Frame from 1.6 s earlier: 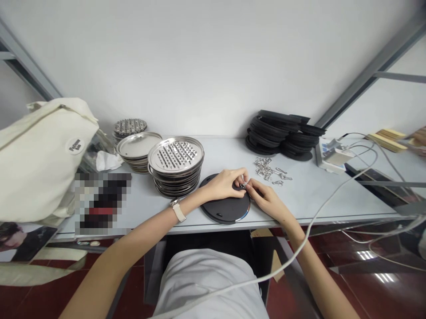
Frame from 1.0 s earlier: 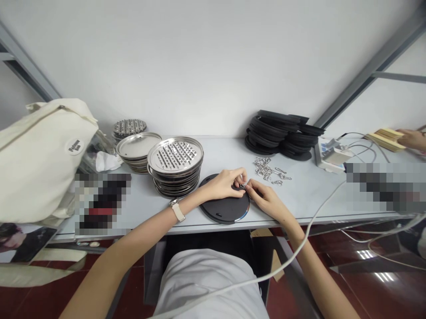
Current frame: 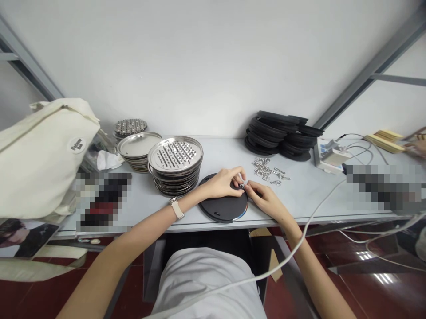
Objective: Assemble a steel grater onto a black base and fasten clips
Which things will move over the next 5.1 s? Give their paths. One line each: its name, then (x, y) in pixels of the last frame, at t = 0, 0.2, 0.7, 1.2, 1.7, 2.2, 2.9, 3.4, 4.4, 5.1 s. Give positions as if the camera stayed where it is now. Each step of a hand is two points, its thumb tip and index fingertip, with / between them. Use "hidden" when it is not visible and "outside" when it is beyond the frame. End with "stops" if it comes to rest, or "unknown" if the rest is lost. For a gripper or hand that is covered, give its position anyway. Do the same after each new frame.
left hand: (242, 193)/(245, 181) (242, 193)/(245, 182) (243, 193)/(242, 185) (243, 194)/(240, 188) stops

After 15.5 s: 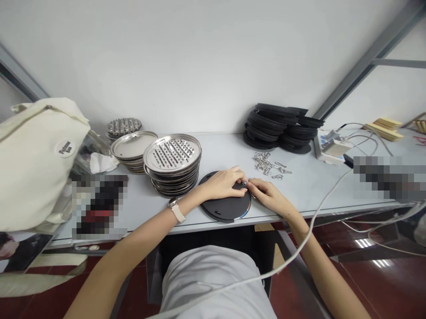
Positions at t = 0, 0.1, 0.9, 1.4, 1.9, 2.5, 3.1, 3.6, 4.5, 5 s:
left hand: (245, 192)/(243, 187) (244, 192)/(243, 187) (244, 192)/(244, 188) (243, 188)/(244, 186) (243, 193)/(247, 183) (243, 191)/(249, 183) stops

